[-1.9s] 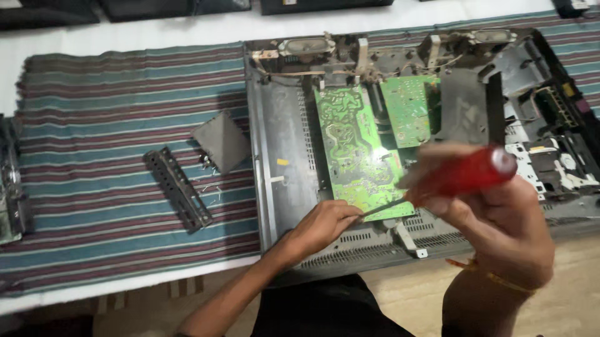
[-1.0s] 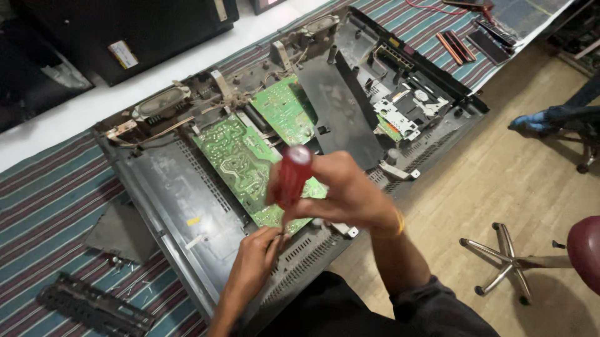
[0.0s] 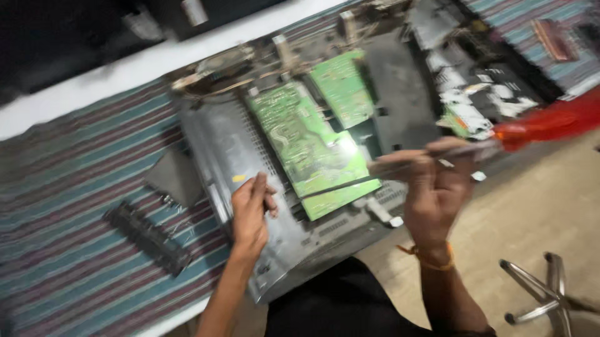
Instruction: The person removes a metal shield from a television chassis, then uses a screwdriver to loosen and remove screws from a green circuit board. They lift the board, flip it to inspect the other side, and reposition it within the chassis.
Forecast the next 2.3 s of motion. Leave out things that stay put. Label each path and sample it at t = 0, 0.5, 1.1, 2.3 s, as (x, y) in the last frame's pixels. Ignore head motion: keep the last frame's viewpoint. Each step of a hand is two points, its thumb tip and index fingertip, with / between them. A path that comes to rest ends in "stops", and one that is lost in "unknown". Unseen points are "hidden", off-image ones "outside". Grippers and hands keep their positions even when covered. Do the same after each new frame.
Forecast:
red-handled long screwdriver: (459, 152) (418, 156) (396, 118) (305, 77)
left hand: (259, 177)/(270, 187) (268, 167)/(282, 170) (282, 149)/(291, 163) (238, 125)/(248, 138)
right hand: (422, 155)/(430, 149) (419, 150)/(430, 148) (379, 117)/(393, 112) (291, 94)/(298, 85)

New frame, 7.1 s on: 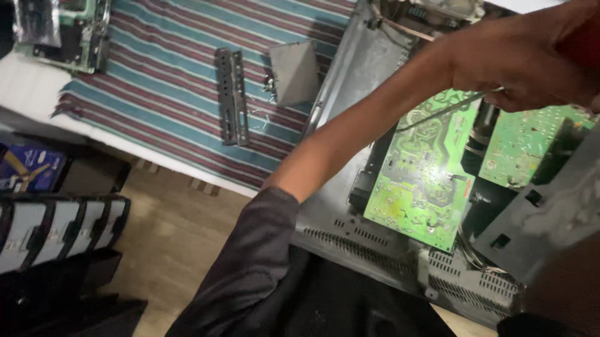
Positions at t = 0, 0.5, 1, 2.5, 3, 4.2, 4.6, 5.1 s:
red-handled long screwdriver: hidden (515, 58) (214, 14) (197, 106) stops
large dark grey shield with square cutouts: (555, 211) (555, 211) (555, 211) (555, 211) (549, 214) (435, 144) (424, 146) (412, 151)
left hand: outside (501, 97)/(523, 58) (233, 33)/(228, 28) (364, 129)/(359, 119) (351, 104)/(344, 103) (410, 141)/(388, 114) (389, 151)/(370, 119) (381, 148)/(364, 130)

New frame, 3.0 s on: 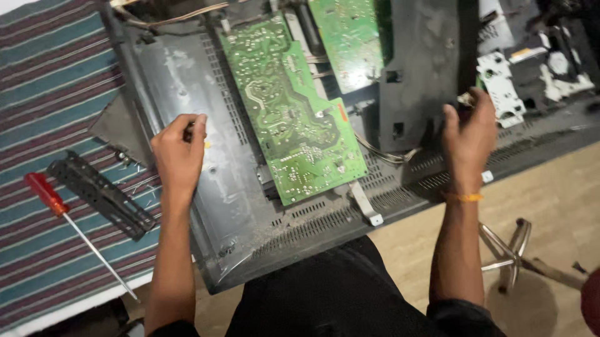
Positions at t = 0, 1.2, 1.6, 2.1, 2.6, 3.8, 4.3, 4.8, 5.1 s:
large dark grey shield with square cutouts: (429, 66) (296, 92) (295, 96) (289, 108) stops
left hand: (203, 117)/(200, 120) (276, 106)/(247, 93) (273, 123)/(239, 108) (266, 127)/(243, 121) (266, 128)/(233, 109) (292, 149)/(254, 114) (296, 143)/(250, 107) (309, 84)/(283, 43) (306, 85)/(284, 52)
right hand: (449, 110)/(471, 93) (346, 178)/(342, 147) (352, 149)/(352, 113) (349, 140)/(348, 123) (347, 141)/(344, 121) (348, 141)/(339, 121) (350, 130)/(345, 110) (350, 124)/(347, 110) (350, 125)/(347, 110)

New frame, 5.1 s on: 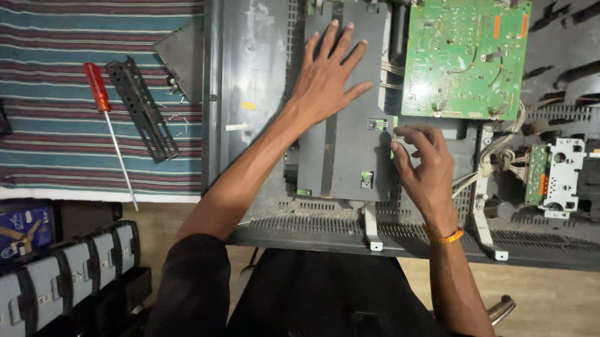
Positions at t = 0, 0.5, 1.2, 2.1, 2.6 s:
left hand: (368, 85)/(362, 43) (346, 69)/(337, 28) (308, 113)/(294, 101) (310, 110)/(303, 107) (309, 106)/(306, 119)
right hand: (393, 144)/(397, 129) (430, 132)/(425, 123) (398, 146)/(402, 141) (391, 151)/(400, 139) (392, 150)/(400, 139)

